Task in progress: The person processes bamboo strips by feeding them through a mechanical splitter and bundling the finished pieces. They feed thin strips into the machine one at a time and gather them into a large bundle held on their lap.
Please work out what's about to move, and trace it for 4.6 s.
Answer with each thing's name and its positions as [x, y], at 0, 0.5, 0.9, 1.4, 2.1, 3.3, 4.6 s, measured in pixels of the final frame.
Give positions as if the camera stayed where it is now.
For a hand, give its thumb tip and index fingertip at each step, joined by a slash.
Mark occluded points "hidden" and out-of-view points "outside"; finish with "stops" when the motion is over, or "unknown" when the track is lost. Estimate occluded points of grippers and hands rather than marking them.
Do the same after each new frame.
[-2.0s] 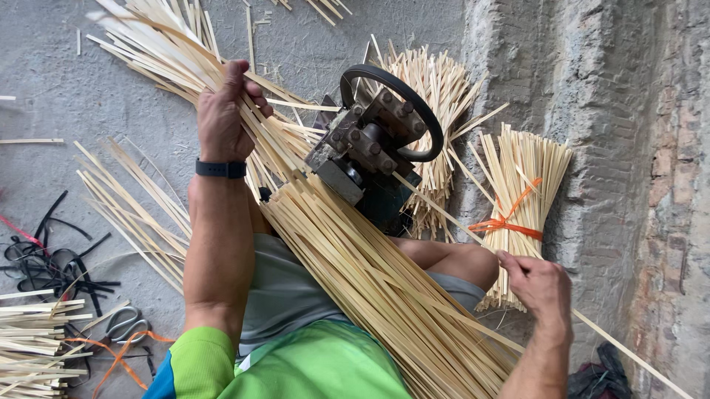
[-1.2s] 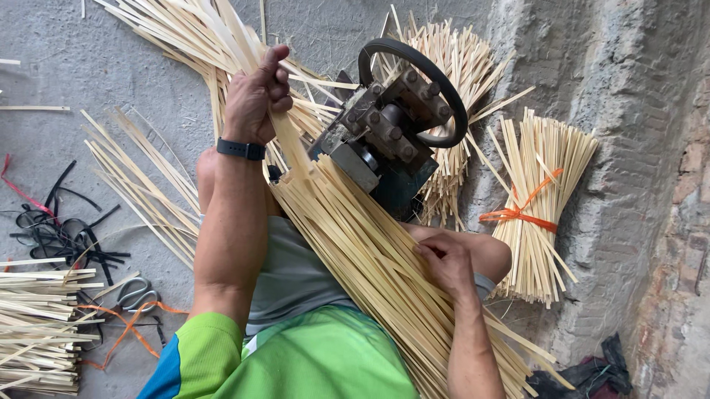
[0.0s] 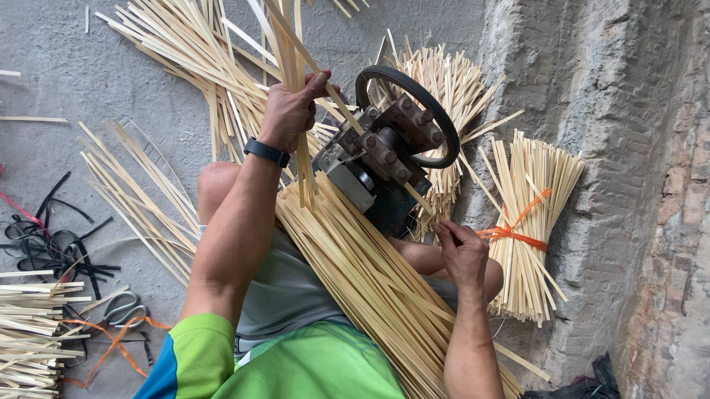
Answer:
handful of thin bamboo strips: [292, 78] [362, 28] [595, 148] [169, 55] [105, 205] hidden hidden
thin bamboo strip: [349, 119] [385, 50] hidden hidden hidden hidden hidden
thin bamboo strip: hidden hidden hidden [535, 289] [351, 109] hidden hidden
thin bamboo strip: hidden hidden hidden hidden hidden [561, 306] [274, 70]
left hand: [321, 76]/[327, 82] [383, 52]/[396, 46] [515, 182]/[507, 167] [190, 38]/[211, 35] [225, 110]/[205, 88] [301, 71]/[296, 65] [279, 70]/[287, 69]
right hand: [437, 226]/[440, 222] [454, 218]/[473, 189] [522, 197]/[554, 170] [496, 252]/[501, 249] [433, 208]/[439, 203] [474, 242]/[482, 236] [466, 272]/[464, 266]

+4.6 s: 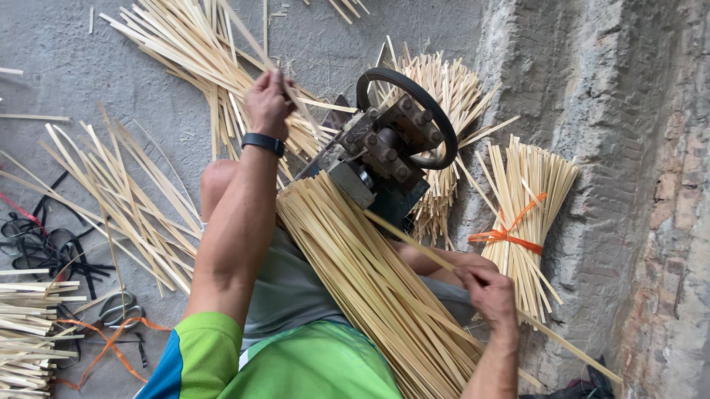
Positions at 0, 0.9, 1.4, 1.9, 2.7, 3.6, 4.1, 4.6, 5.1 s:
small bunch of thin bamboo strips: hidden hidden hidden hidden hidden hidden hidden [300, 79] [283, 79]
thin bamboo strip: [488, 293] [350, 123] hidden hidden hidden hidden hidden hidden hidden
thin bamboo strip: hidden hidden hidden [536, 304] [287, 67] hidden hidden hidden hidden
thin bamboo strip: hidden hidden hidden hidden hidden hidden [511, 295] [358, 126] [299, 62]
left hand: [276, 69]/[285, 68] [325, 83]/[330, 71] [392, 127]/[414, 127] [325, 56]/[321, 52] [335, 89]/[330, 87] [244, 46]/[253, 40] [278, 58]/[284, 58] [330, 83]/[334, 84] [303, 65]/[311, 56]
right hand: [460, 273]/[458, 267] [442, 232]/[447, 228] [446, 234]/[475, 211] [470, 244]/[478, 244] [424, 229]/[423, 231] [409, 264]/[409, 258] [475, 263]/[481, 259] [442, 226]/[445, 223] [404, 288]/[408, 279]

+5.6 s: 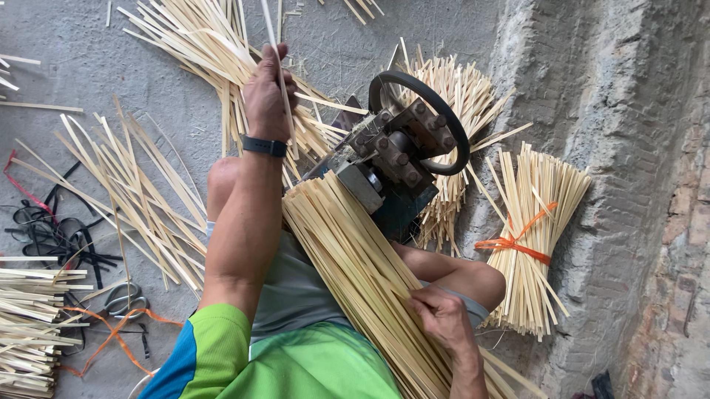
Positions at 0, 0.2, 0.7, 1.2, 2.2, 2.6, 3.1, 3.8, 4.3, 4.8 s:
small bunch of thin bamboo strips: [250, 67] [232, 61] [288, 74] [313, 87] [472, 225] [269, 38] [321, 83] [281, 64] [275, 74] [309, 80]
thin bamboo strip: [444, 314] [467, 307] [505, 287] [365, 130] hidden hidden hidden hidden hidden hidden
thin bamboo strip: hidden hidden hidden hidden hidden [542, 309] [420, 192] [309, 73] hidden hidden
thin bamboo strip: hidden hidden hidden hidden hidden hidden hidden [477, 312] [511, 288] [411, 184]
left hand: [266, 55]/[284, 57] [250, 46]/[252, 45] [320, 73]/[322, 76] [341, 89]/[347, 85] [453, 221]/[451, 205] [292, 29]/[305, 47] [355, 89]/[358, 89] [298, 54]/[315, 60] [302, 59]/[315, 72] [344, 87]/[345, 86]
right hand: [410, 302]/[409, 293] [441, 293]/[440, 290] [467, 250]/[472, 243] [451, 241]/[456, 236] [461, 233]/[471, 221] [475, 248]/[481, 250] [454, 227]/[457, 228] [433, 301]/[431, 301] [504, 285]/[508, 279] [468, 247]/[473, 248]

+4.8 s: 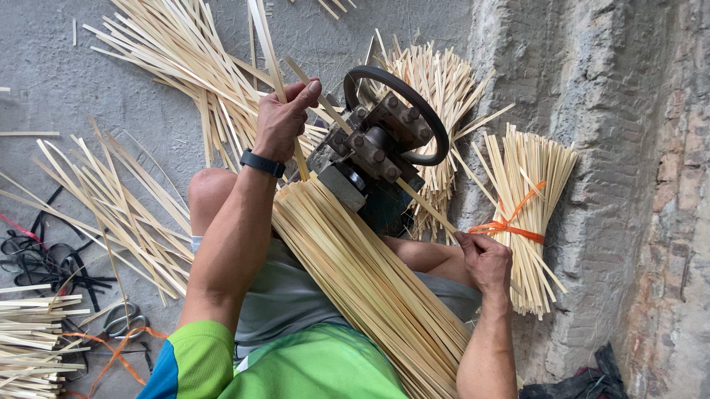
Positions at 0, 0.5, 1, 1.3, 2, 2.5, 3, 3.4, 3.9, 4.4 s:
small bunch of thin bamboo strips: [278, 83] [279, 81] [442, 210] [341, 92] [278, 86] [275, 82] [230, 72] [246, 76] [274, 87] [226, 73]
thin bamboo strip: [394, 177] [291, 66] hidden hidden hidden hidden hidden hidden hidden hidden
thin bamboo strip: hidden hidden hidden [520, 263] [372, 154] [295, 69] [246, 48] hidden hidden hidden
thin bamboo strip: hidden hidden hidden hidden hidden hidden [489, 294] [507, 276] [345, 131] [242, 47]
left hand: [314, 87]/[317, 86] [314, 84]/[310, 68] [428, 210]/[424, 208] [345, 102]/[358, 90] [320, 84]/[327, 90] [301, 71]/[312, 65] [248, 57]/[266, 52] [272, 62]/[288, 78] [307, 82]/[314, 81] [246, 56]/[259, 48]
right hand: [458, 235]/[464, 235] [433, 233]/[435, 230] [445, 221]/[482, 195] [466, 221]/[473, 212] [428, 206]/[434, 203] [404, 268]/[407, 259] [445, 271]/[441, 262] [476, 247]/[479, 244] [444, 236]/[448, 237] [440, 268]/[437, 263]

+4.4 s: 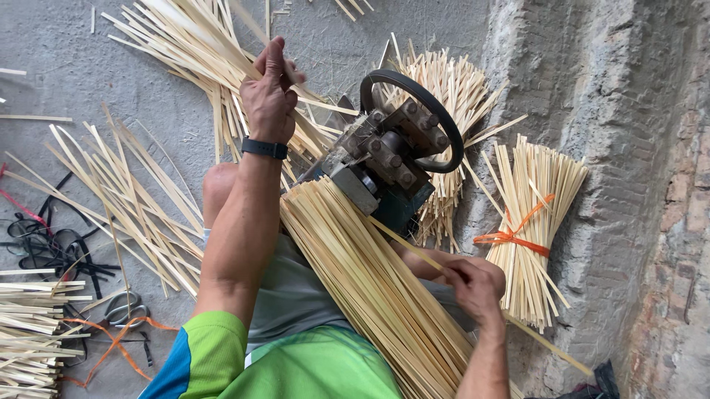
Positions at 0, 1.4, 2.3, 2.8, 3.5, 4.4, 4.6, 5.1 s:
small bunch of thin bamboo strips: [248, 67] [294, 80] [254, 72] [242, 64] [286, 77] [223, 62] [232, 69] [241, 63]
thin bamboo strip: [479, 296] [339, 101] [285, 67] hidden hidden hidden hidden hidden
thin bamboo strip: hidden hidden [454, 294] [491, 305] [489, 262] [254, 53] [259, 60] hidden
thin bamboo strip: hidden hidden hidden hidden hidden [480, 296] [478, 295] [503, 280]
left hand: [271, 52]/[283, 44] [326, 76]/[330, 69] [281, 61]/[296, 67] [272, 56]/[274, 58] [322, 78]/[321, 77] [240, 45]/[261, 40] [245, 48]/[269, 49] [267, 60]/[265, 55]
right hand: [447, 273]/[445, 268] [431, 261]/[427, 256] [435, 274]/[435, 269] [475, 290]/[477, 292] [469, 245]/[473, 246] [453, 279]/[451, 273] [464, 289]/[463, 283] [474, 247]/[476, 243]

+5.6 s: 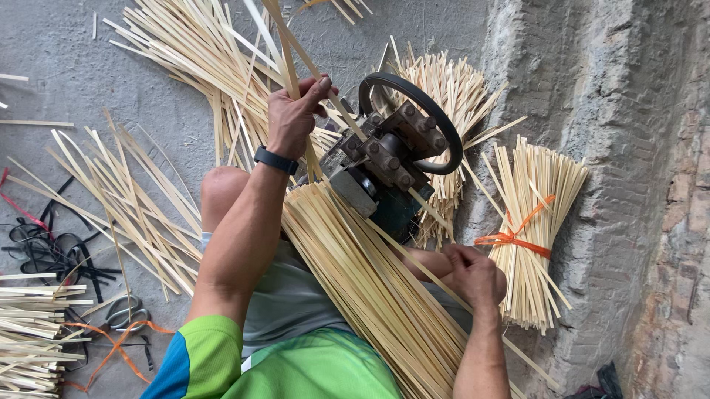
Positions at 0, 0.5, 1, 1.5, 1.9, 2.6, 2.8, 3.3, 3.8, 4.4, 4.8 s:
small bunch of thin bamboo strips: [291, 83] [240, 69] [276, 76] [302, 78] [343, 128] [169, 109] [180, 95] [243, 63] [300, 78] [275, 74] [246, 72]
thin bamboo strip: [355, 127] [273, 62] hidden hidden hidden hidden hidden hidden hidden hidden hidden
thin bamboo strip: hidden [483, 281] [476, 254] [315, 30] [509, 160] hidden hidden hidden hidden hidden hidden
thin bamboo strip: hidden hidden hidden hidden hidden hidden hidden [487, 272] [442, 211] [307, 66] [271, 30]
thin bamboo strip: hidden hidden hidden hidden hidden hidden hidden hidden hidden [457, 309] [494, 306]
left hand: [325, 82]/[329, 82] [260, 51]/[281, 51] [304, 68]/[313, 83] [320, 80]/[340, 91] [317, 209]/[338, 212] [181, 118]/[208, 123] [191, 90]/[212, 86] [261, 50]/[279, 41] [333, 80]/[332, 79] [308, 64]/[317, 71] [250, 52]/[276, 57]
right hand: [445, 253]/[445, 248] [477, 279]/[478, 274] [448, 229]/[450, 226] [451, 235]/[463, 223] [398, 181]/[407, 155] [422, 248]/[425, 241] [415, 257]/[417, 253] [479, 270]/[480, 265] [464, 238]/[472, 228] [428, 276]/[425, 269] [464, 280]/[464, 275]

